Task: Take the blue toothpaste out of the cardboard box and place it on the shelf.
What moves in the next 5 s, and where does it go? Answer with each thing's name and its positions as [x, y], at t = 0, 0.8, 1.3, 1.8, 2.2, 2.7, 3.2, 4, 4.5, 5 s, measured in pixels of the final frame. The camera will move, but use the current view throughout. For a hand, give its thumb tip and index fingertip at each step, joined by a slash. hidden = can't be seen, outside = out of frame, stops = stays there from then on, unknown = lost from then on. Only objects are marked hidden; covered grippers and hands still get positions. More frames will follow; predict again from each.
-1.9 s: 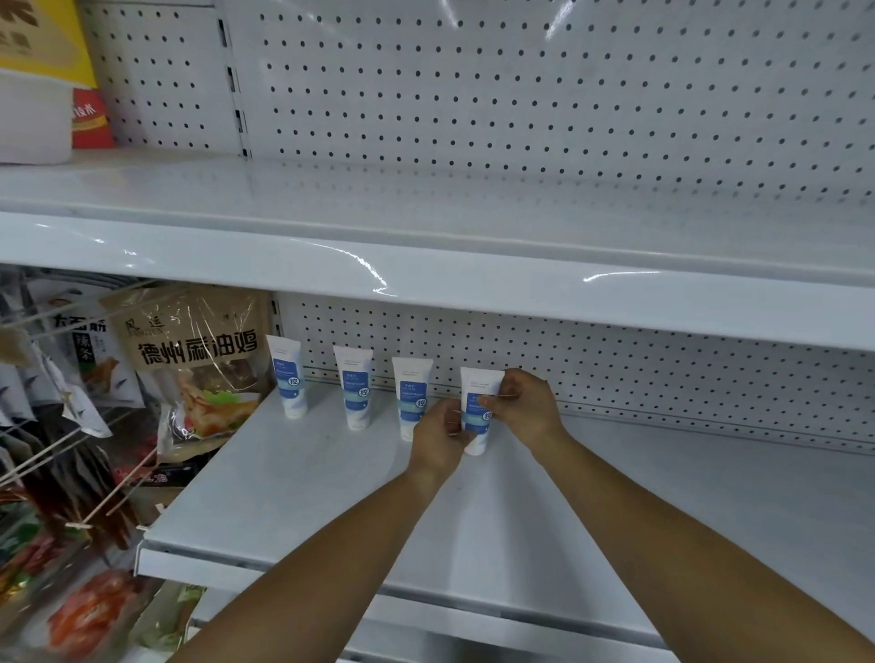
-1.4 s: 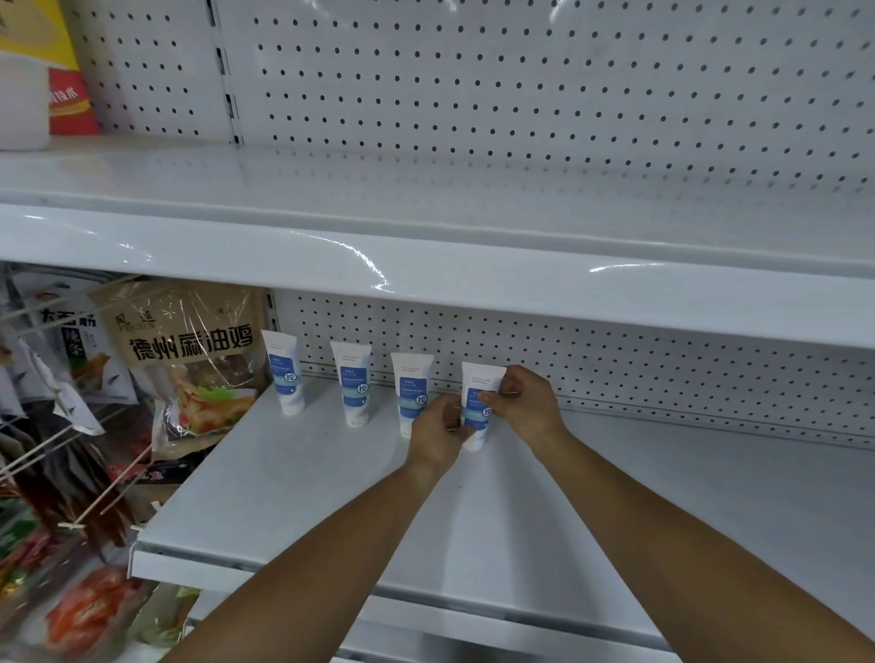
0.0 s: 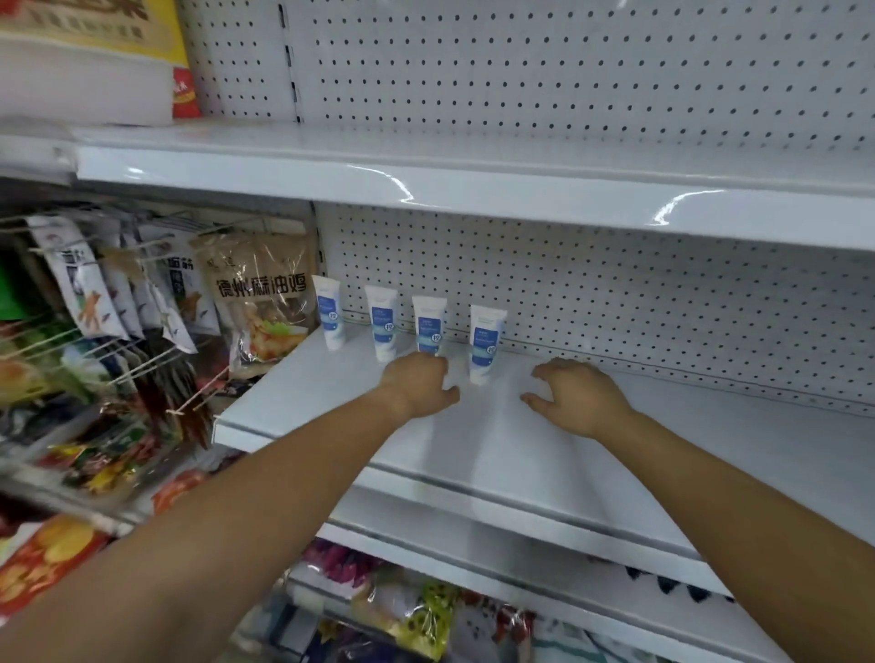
white and blue toothpaste tube: hidden hidden hidden hidden hidden outside outside outside outside [171, 535]
white and blue toothpaste tube: hidden hidden hidden outside outside outside outside outside outside [214, 549]
left hand: [458, 387]/[440, 374] [194, 583]/[169, 586] outside/[115, 657] outside outside outside outside outside outside [144, 574]/[160, 524]
right hand: [523, 394]/[534, 367] [294, 516]/[306, 479] [190, 607]/[208, 577] [230, 659]/[232, 642] outside outside outside outside [206, 662]/[215, 640] [232, 535]/[244, 508]

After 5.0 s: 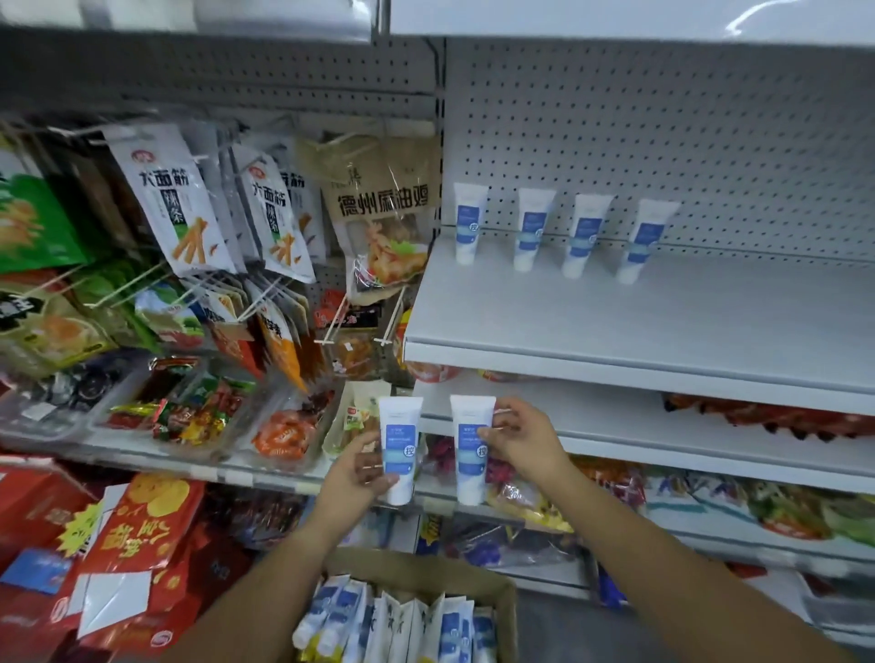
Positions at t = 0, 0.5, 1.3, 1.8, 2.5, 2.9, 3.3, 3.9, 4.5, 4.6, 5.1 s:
white and blue toothpaste tube: [399, 448] [442, 331] [457, 255] [460, 247] stops
white and blue toothpaste tube: [472, 448] [526, 350] [537, 258] [540, 232] [532, 233] [531, 238] [537, 229] [534, 233] [533, 244] stops
left hand: [395, 483]/[385, 440] [444, 364]/[429, 318] [455, 285]/[446, 237] [458, 270]/[452, 236] [462, 268]/[453, 240] [459, 270]/[454, 246] [461, 243]/[457, 237] [535, 264]/[519, 240] [531, 275]/[517, 256] [532, 274]/[518, 255] [533, 281]/[520, 261]
right hand: [479, 435]/[484, 410] [535, 340]/[541, 317] [552, 246]/[562, 226] [552, 219]/[561, 206] [545, 221]/[555, 210] [548, 227]/[556, 215] [552, 218]/[559, 204] [548, 218]/[557, 204] [545, 232]/[553, 217] [543, 232]/[551, 218] [546, 239]/[552, 227]

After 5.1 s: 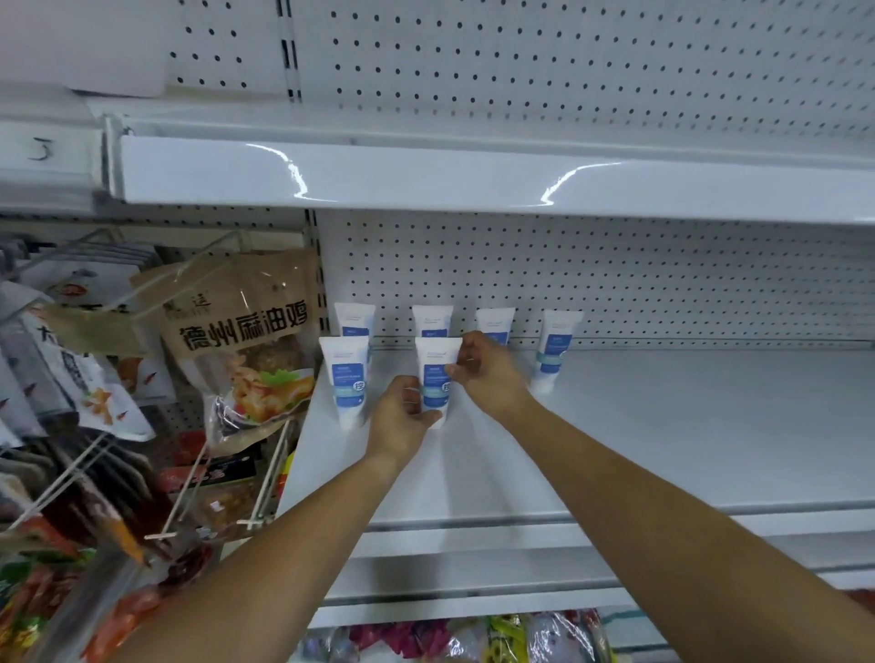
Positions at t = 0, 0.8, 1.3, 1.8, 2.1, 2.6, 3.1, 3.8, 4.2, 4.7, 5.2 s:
left hand: [442, 412]/[424, 389] [443, 420]/[416, 402] [432, 450]/[399, 422] [365, 541]/[333, 499] [332, 613]/[310, 588] outside outside outside outside outside outside
right hand: [449, 368]/[455, 352] [479, 395]/[485, 373] [497, 451]/[502, 407] [453, 520]/[459, 471] [412, 599]/[431, 551] outside outside outside outside outside outside

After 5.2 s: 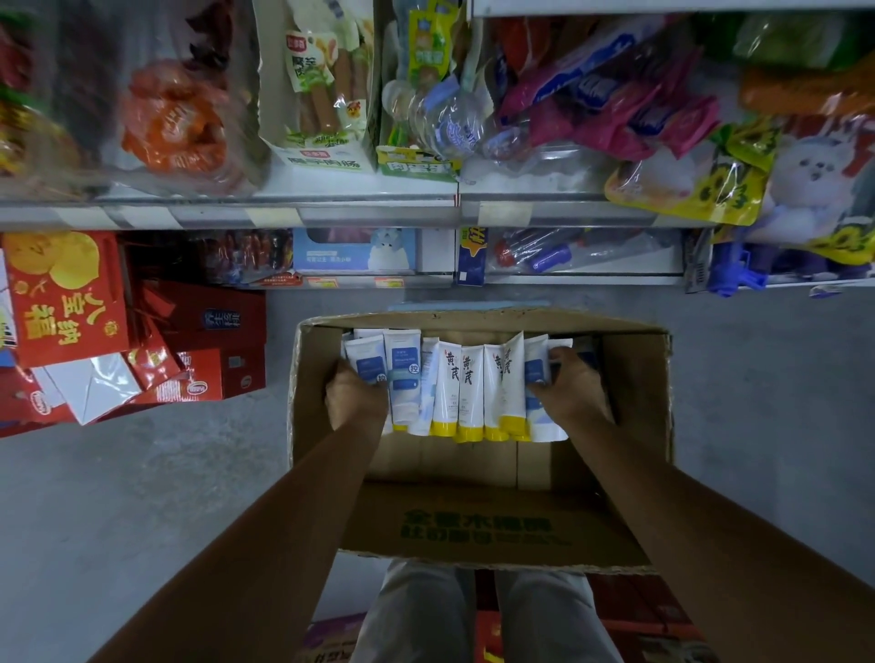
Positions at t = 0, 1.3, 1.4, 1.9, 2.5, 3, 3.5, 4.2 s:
white and blue toothpaste tube: [368, 369] [598, 254] [766, 130] hidden hidden hidden hidden hidden
white and blue toothpaste tube: [537, 379] outside outside hidden hidden hidden hidden hidden
left hand: [386, 378]/[360, 368] [640, 312]/[626, 118] unknown
right hand: [532, 383]/[547, 357] outside outside unknown

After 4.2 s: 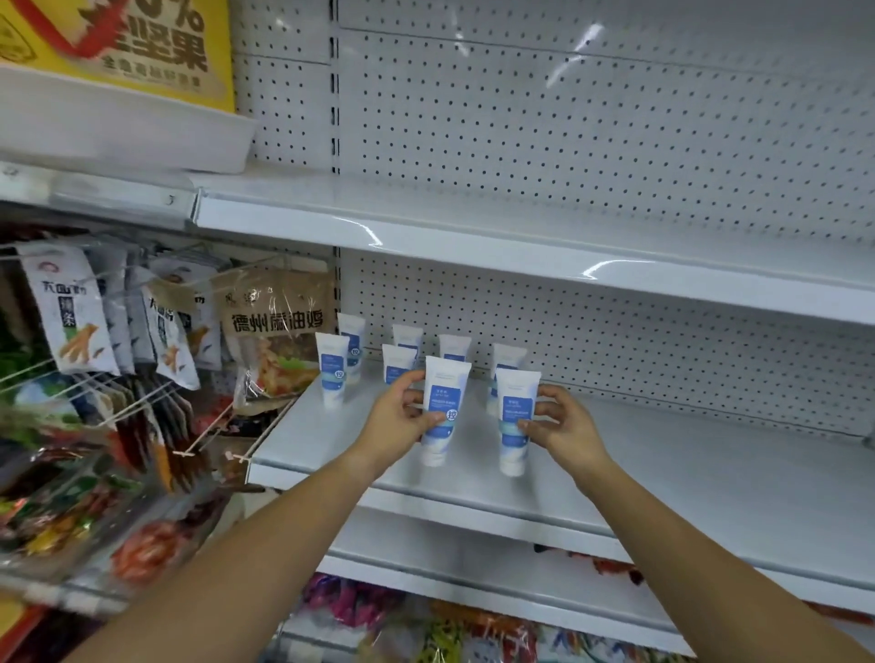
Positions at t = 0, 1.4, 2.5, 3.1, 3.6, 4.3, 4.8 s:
white and blue toothpaste tube: [442, 409] [445, 390] stops
white and blue toothpaste tube: [515, 421] [509, 389] [517, 391] [515, 392] [512, 391] [508, 397] [507, 399]
left hand: [444, 415]/[432, 377] [448, 396]/[437, 372] [446, 412]/[439, 385] [491, 430]/[476, 406] [512, 423]/[497, 400] [506, 427]/[495, 406] [504, 428]/[494, 409]
right hand: [519, 427]/[529, 397] [513, 398]/[521, 375] [520, 397]/[531, 374] [519, 394]/[528, 373] [514, 393]/[524, 375] stops

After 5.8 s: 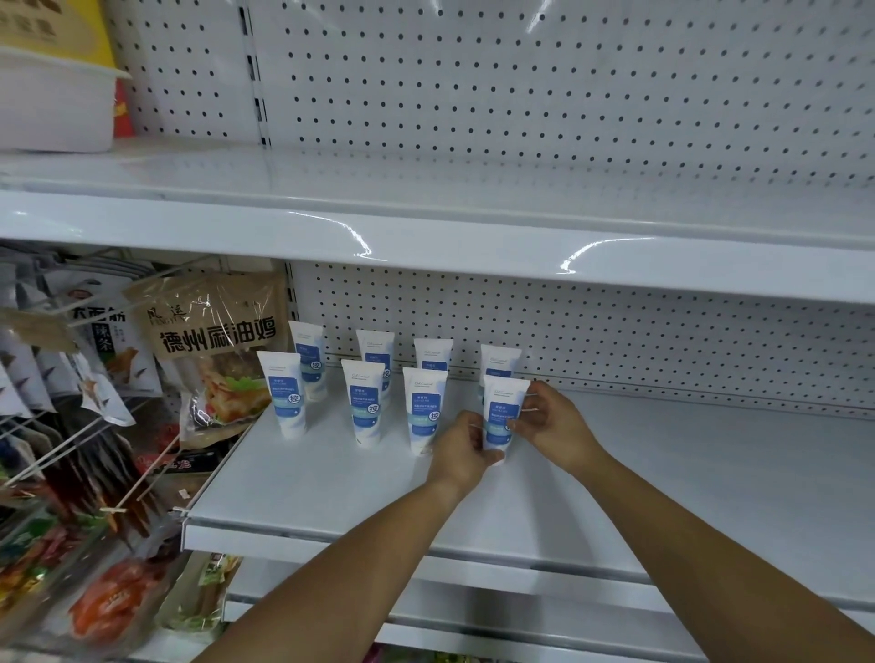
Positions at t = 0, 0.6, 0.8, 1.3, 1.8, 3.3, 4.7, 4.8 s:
left hand: [503, 454]/[487, 432] [503, 475]/[478, 457] [501, 487]/[472, 453] [406, 598]/[362, 549] outside outside outside outside
right hand: [506, 423]/[512, 396] [562, 481]/[567, 447] [571, 499]/[571, 454] [514, 585]/[512, 523] outside outside outside outside

